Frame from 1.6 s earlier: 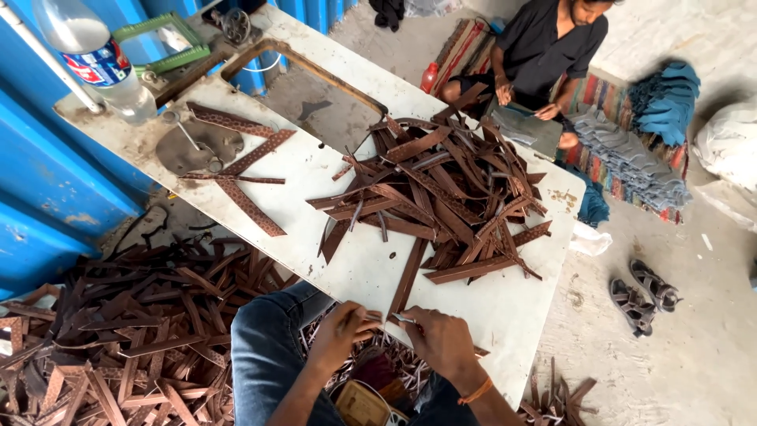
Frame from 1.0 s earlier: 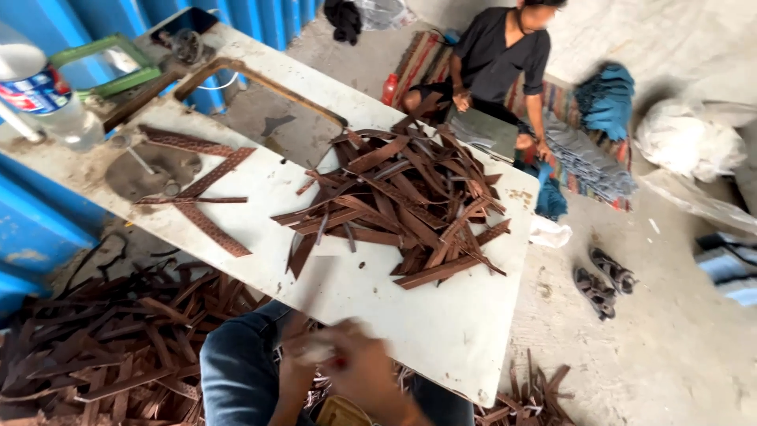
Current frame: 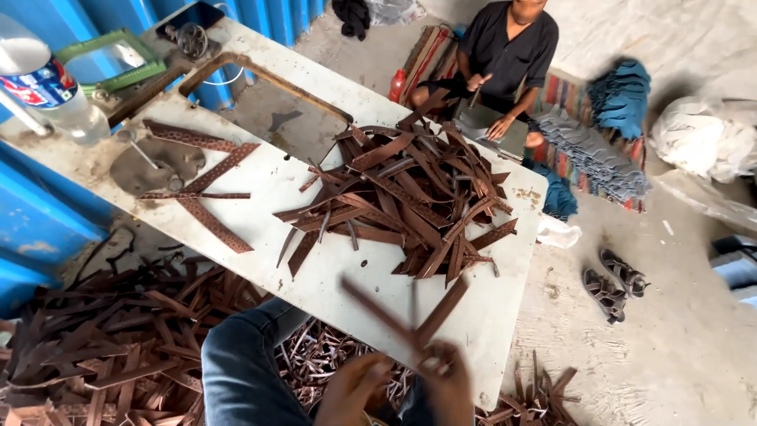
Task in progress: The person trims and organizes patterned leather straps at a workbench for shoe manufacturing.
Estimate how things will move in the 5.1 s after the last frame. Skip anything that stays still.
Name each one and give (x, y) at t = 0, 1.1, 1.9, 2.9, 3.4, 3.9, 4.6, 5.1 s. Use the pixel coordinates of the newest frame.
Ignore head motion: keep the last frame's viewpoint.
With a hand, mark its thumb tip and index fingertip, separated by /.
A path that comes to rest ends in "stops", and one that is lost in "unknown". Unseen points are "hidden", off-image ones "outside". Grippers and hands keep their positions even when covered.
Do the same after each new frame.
red-handled thread snips: (433, 364) (406, 322) (396, 333) (376, 333) stops
brown V-shaped leather strap: (416, 334) (356, 315) (363, 311) stops
left hand: (374, 368)/(382, 361) (346, 342)/(356, 321) (357, 325)/(358, 320) (355, 332)/(358, 323) (354, 326)/(354, 327) (360, 328)/(357, 328) stops
right hand: (421, 363)/(432, 343) (398, 323)/(402, 304) (386, 333)/(393, 319) (382, 334)/(379, 321) stops

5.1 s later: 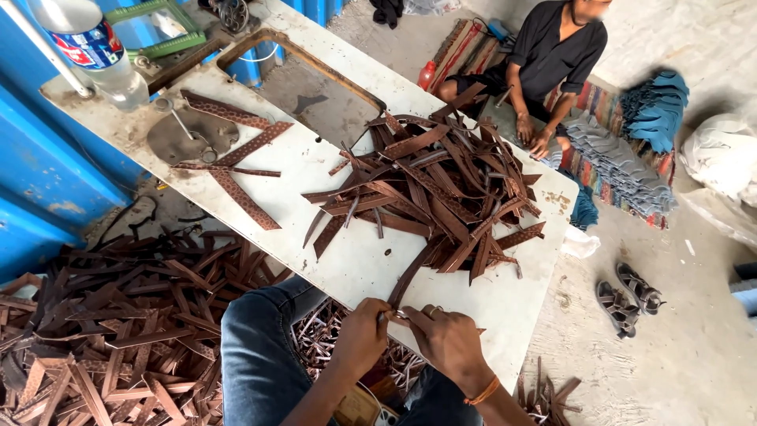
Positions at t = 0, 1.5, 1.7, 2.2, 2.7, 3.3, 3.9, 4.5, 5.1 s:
left hand: (386, 316)/(385, 312) (375, 334)/(379, 316) (375, 331)/(379, 319) (374, 335)/(379, 316) (373, 320)/(377, 313) (375, 312)/(376, 310) (374, 315)/(378, 310) (371, 317)/(376, 310) (367, 314)/(374, 314)

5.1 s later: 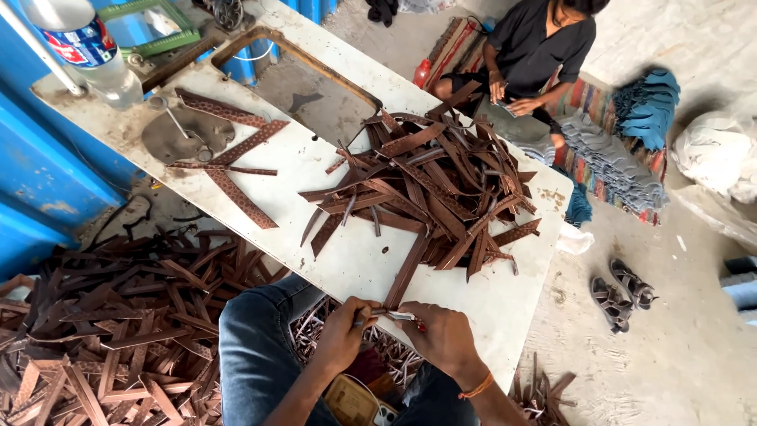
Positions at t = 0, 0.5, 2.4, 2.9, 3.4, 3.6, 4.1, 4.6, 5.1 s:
red-handled thread snips: (405, 317) (399, 315) (420, 317) (428, 320) (436, 323) (439, 325) (436, 324) (430, 321) (407, 319)
brown V-shaped leather strap: hidden hidden (405, 288) (413, 289) (415, 307) (401, 302) (395, 303) (398, 301) (399, 292)
left hand: (368, 311)/(374, 311) (359, 308)/(370, 310) (352, 357)/(356, 352) (416, 305)/(418, 304) (409, 306)/(399, 291) (385, 320)/(398, 300) (380, 328)/(393, 295) (385, 309)/(392, 295) (391, 339)/(390, 301)

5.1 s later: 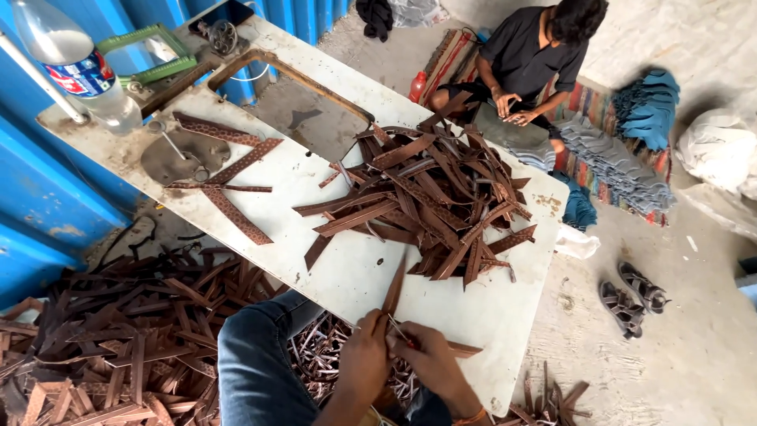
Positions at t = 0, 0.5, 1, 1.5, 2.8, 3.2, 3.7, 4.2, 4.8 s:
red-handled thread snips: (401, 333) (415, 334) (421, 332) (412, 328) (407, 326) stops
left hand: (386, 353)/(385, 315) (388, 320)/(386, 319) (390, 322)/(390, 323) (390, 319)/(391, 321) (390, 320)/(388, 320) (389, 321)/(387, 320) (386, 321)/(385, 318) (387, 322)/(386, 319) (390, 327)/(388, 324)
right hand: (395, 338)/(395, 340) (405, 333)/(415, 321) (412, 334)/(423, 324) (416, 334)/(415, 317) (411, 333)/(412, 320) (406, 331)/(407, 321) (412, 335)/(410, 313) (410, 329)/(408, 316) (408, 329)/(406, 319)

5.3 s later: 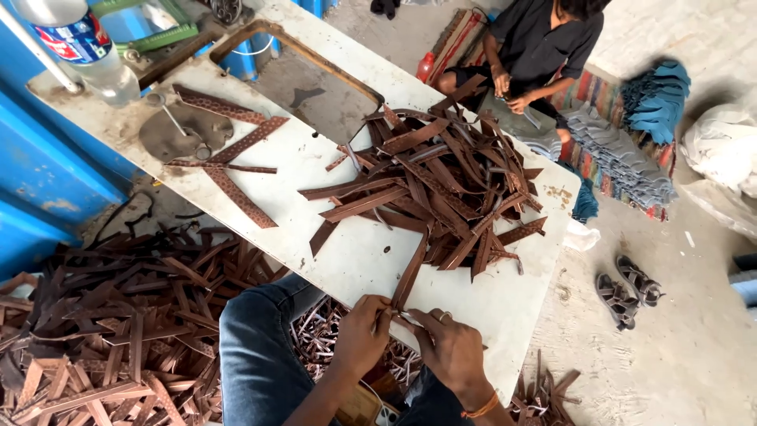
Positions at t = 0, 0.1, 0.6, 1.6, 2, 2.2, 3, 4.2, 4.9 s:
red-handled thread snips: (409, 319) (406, 315) (407, 317) (403, 318) (401, 317) (403, 315) (399, 316) (397, 315) (278, 367)
brown V-shaped leather strap: (401, 297) (400, 294) (400, 298) (395, 297) (395, 297) (395, 297) (396, 296) (394, 300) (251, 322)
left hand: (387, 309)/(386, 306) (387, 310)/(385, 307) (384, 310)/(385, 307) (376, 311)/(377, 310) (374, 310)/(376, 307) (367, 304)/(375, 308) (371, 315)/(377, 308) (341, 308)/(351, 309) (317, 337)/(319, 326)
right hand: (418, 327)/(413, 308) (416, 325)/(411, 308) (413, 325)/(409, 312) (405, 323)/(405, 311) (401, 325)/(401, 310) (401, 324)/(403, 310) (395, 322)/(402, 312) (394, 322)/(397, 313) (282, 365)/(283, 336)

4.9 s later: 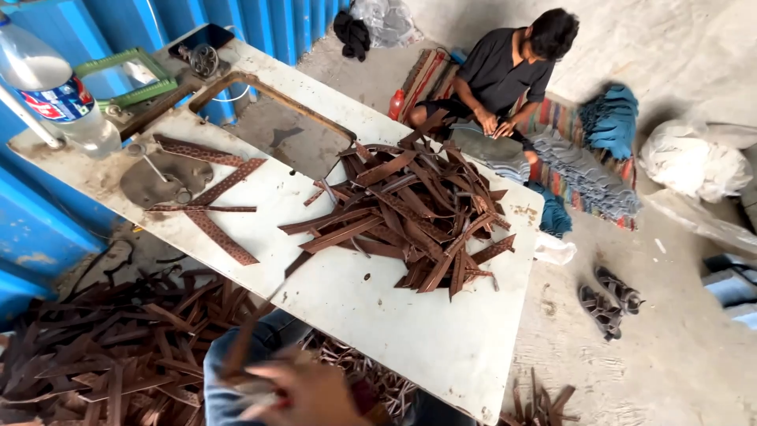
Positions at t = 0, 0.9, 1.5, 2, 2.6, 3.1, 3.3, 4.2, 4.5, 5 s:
red-handled thread snips: (266, 400) (363, 271) (373, 299) (422, 366) (457, 378) (445, 365) (445, 361) (408, 339) (416, 346) (427, 356)
brown V-shaped leather strap: hidden hidden (364, 303) (381, 345) (414, 359) (402, 323) (402, 322) (405, 315) (416, 321) (414, 322)
bunch of brown leather straps: (341, 233) (341, 243) (340, 265) (339, 259) (350, 260) stops
left hand: (308, 370)/(310, 358) (320, 366)/(319, 360) (332, 341)/(329, 321) (318, 292)/(317, 277) (403, 358)/(412, 364) (382, 323)/(380, 317) (374, 322)/(376, 311) (396, 348)/(395, 328) (401, 354)/(398, 331) (402, 338)/(401, 336)
right hand: (270, 398)/(269, 368) (366, 280)/(370, 259) (363, 315)/(373, 293) (402, 373)/(398, 359) (449, 374)/(451, 358) (439, 364)/(444, 349) (439, 359)/(444, 346) (409, 347)/(412, 333) (409, 349)/(409, 332) (420, 355)/(429, 337)

